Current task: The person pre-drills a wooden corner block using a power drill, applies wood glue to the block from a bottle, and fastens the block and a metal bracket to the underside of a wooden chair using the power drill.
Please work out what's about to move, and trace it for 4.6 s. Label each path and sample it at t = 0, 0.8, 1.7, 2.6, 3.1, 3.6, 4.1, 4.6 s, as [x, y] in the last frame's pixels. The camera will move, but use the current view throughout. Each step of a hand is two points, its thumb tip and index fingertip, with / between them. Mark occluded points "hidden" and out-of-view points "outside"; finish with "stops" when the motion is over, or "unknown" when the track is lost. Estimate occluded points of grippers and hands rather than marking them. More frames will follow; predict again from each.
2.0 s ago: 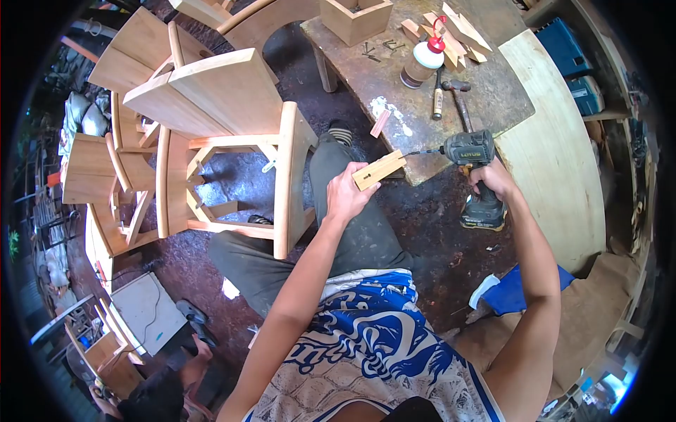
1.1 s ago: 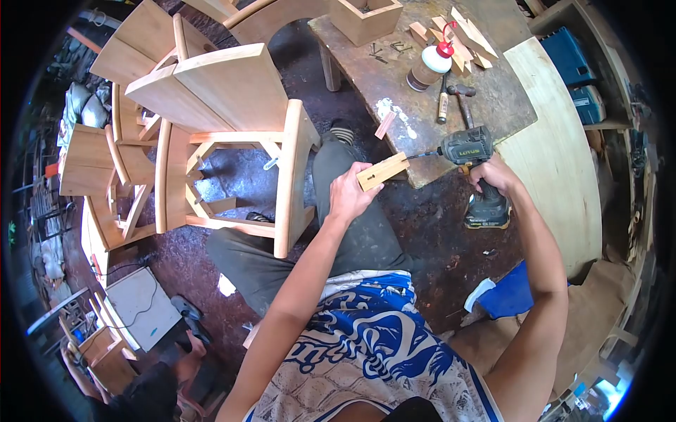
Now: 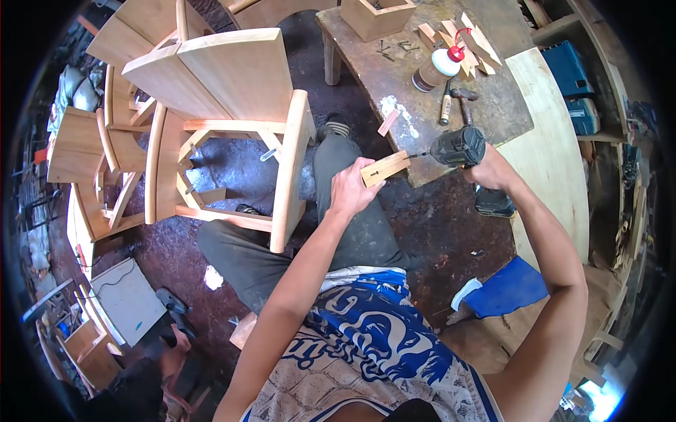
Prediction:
right hand: [469, 176]/[458, 153] [466, 177]/[459, 159] [454, 176]/[453, 155] [464, 179]/[459, 158] [468, 177]/[461, 157] [464, 174]/[456, 154] [456, 184]/[455, 170] [453, 182]/[452, 165]

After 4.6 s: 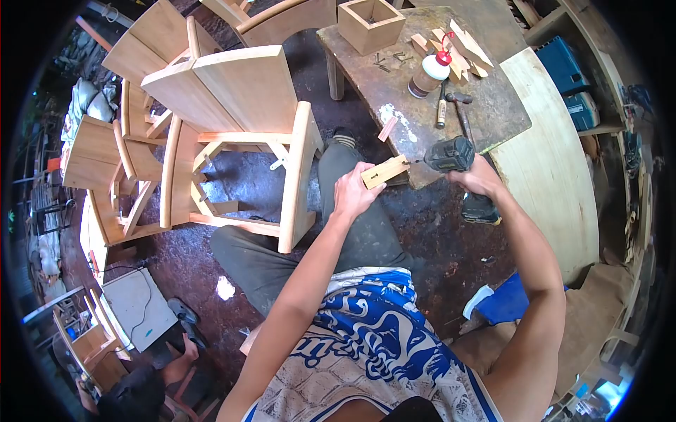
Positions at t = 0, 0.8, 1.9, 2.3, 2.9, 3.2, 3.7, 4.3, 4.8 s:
black cordless drill: [453, 157] [447, 154] [451, 153] [454, 153] [481, 151] [499, 151] [485, 145] [486, 154] [486, 154]
wooden corner block with metal bracket: [384, 171] [384, 171] [385, 172] [386, 172] [381, 171] [365, 166] [312, 194] [312, 214] [285, 212]
left hand: [382, 185]/[371, 168] [382, 185]/[370, 168] [383, 186]/[372, 169] [384, 187]/[371, 169] [374, 175]/[364, 167] [336, 169]/[359, 171] [286, 213]/[292, 195] [299, 250]/[311, 220] [281, 246]/[294, 218]
right hand: [449, 178]/[448, 163] [446, 176]/[443, 157] [449, 174]/[447, 156] [449, 172]/[450, 162] [463, 168]/[466, 167] [476, 159]/[478, 154] [471, 139]/[480, 138] [453, 107]/[413, 103] [439, 62]/[423, 53]

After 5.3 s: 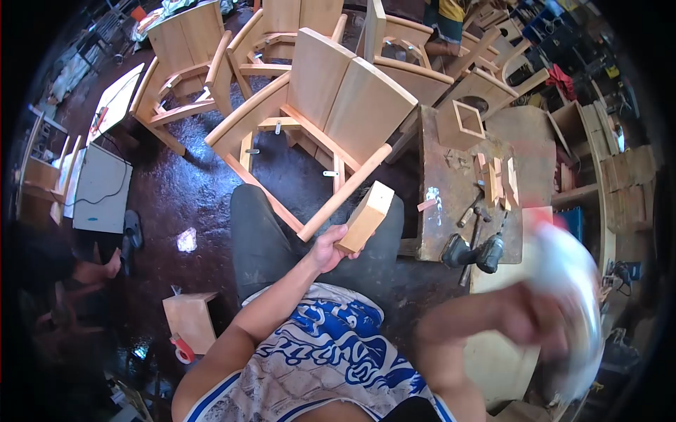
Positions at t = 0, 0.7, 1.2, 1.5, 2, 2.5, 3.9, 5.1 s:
wooden corner block with metal bracket: [365, 218] [356, 241] [358, 246] [360, 247] [362, 249] [362, 244] [347, 205] [340, 202]
wood glue bottle with red cap: [567, 306] [452, 207] [458, 216] [460, 215] [464, 211] [460, 225] [465, 229] [460, 178]
left hand: [341, 223]/[368, 226] [323, 246]/[356, 254] [329, 250]/[364, 257] [331, 256]/[364, 255] [333, 256]/[366, 257] [331, 244]/[368, 254] [325, 199]/[360, 202] [321, 201]/[353, 199]
right hand: [552, 318]/[579, 279] [476, 222]/[476, 169] [468, 244]/[487, 166] [465, 242]/[487, 170] [475, 233]/[489, 167] [463, 259]/[492, 188] [487, 246]/[489, 201] [423, 211]/[425, 209]

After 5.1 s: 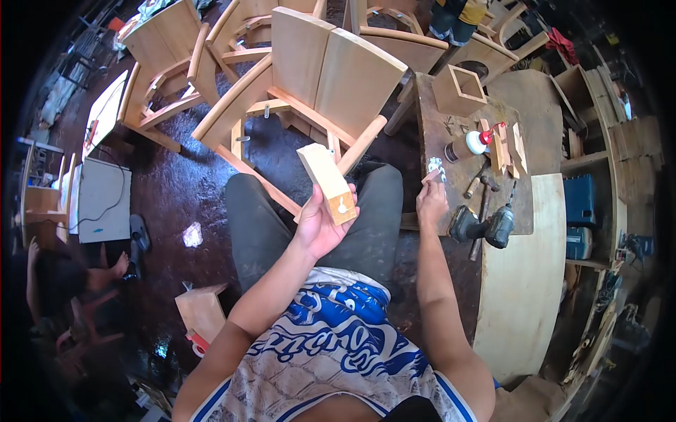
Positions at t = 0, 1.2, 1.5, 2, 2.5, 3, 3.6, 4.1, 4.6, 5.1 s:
wooden corner block with metal bracket: [328, 184] [325, 171] [327, 176] [328, 177] [335, 181] [337, 182] [334, 176] [351, 205] [360, 227] [362, 225]
thin pinkish wooden spreader stick: [431, 176] [359, 201] [354, 209] [352, 211] [356, 205] [372, 196] [365, 210] [389, 195] [372, 202] [376, 209]
left hand: [307, 185]/[342, 179] [305, 168]/[339, 161] [305, 173]/[341, 169] [309, 175]/[345, 173] [315, 179]/[348, 174] [314, 178]/[344, 175] [320, 174]/[347, 171] [337, 231]/[361, 214] [351, 258]/[367, 235] [352, 257]/[367, 234]
right hand: [425, 184]/[428, 181] [369, 219]/[367, 211] [369, 223]/[363, 215] [372, 226]/[363, 219] [376, 220]/[367, 211] [392, 213]/[384, 203] [379, 227]/[371, 217] [403, 212]/[404, 203] [394, 220]/[385, 206] [400, 228]/[390, 216]

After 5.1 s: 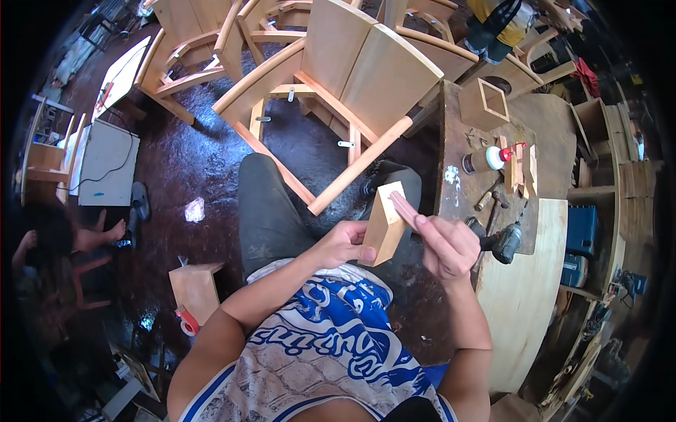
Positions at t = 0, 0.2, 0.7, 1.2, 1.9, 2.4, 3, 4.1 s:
wooden corner block with metal bracket: [384, 223] [379, 219] [379, 216] [378, 216] [380, 219] [351, 201] [323, 193] [349, 196]
thin pinkish wooden spreader stick: [405, 209] [411, 213] [412, 206] [395, 213] [405, 203] [454, 184] [448, 175] [445, 178]
left hand: [372, 253]/[386, 232] [367, 253]/[381, 230] [368, 247]/[381, 224] [369, 246]/[381, 225] [371, 248]/[379, 227] [345, 219]/[353, 209] [318, 219]/[328, 205] [343, 220]/[352, 204]
right hand: [425, 231]/[421, 217] [430, 232]/[425, 221] [429, 227]/[428, 215] [417, 237]/[411, 221] [430, 228]/[427, 215] [458, 192]/[460, 186] [439, 181]/[444, 181] unknown

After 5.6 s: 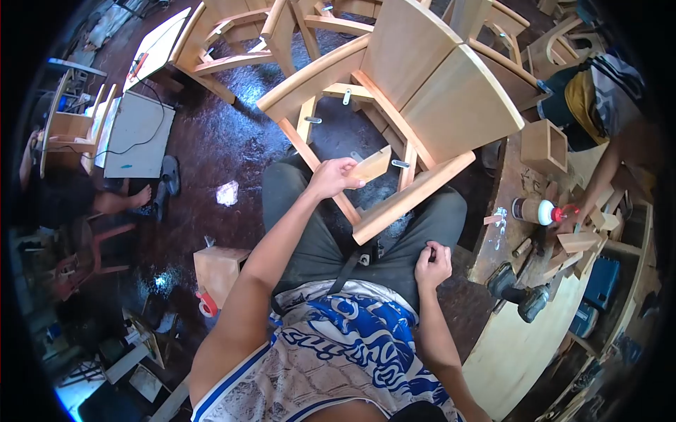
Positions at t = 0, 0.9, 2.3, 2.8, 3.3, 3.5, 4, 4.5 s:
wooden corner block with metal bracket: [370, 167] [355, 182] [369, 151] [355, 131] [371, 148] [381, 145] [370, 139] [366, 150]
wooden armchair frame without seat: [388, 119] [388, 119] [387, 117] [393, 115] [399, 126] stops
left hand: [360, 184]/[357, 171] [325, 182]/[367, 193] [284, 96]/[265, 97] [291, 73]/[276, 67] [296, 79]/[281, 69] [315, 65]/[300, 52] [306, 65]/[293, 55] [297, 71]/[286, 57]
right hand: [430, 248]/[430, 244] [404, 186]/[394, 159] [382, 152]/[380, 152] [367, 134]/[367, 134] [382, 155]/[382, 152] [391, 154]/[392, 151] [379, 152]/[380, 150] [375, 163]/[375, 160]

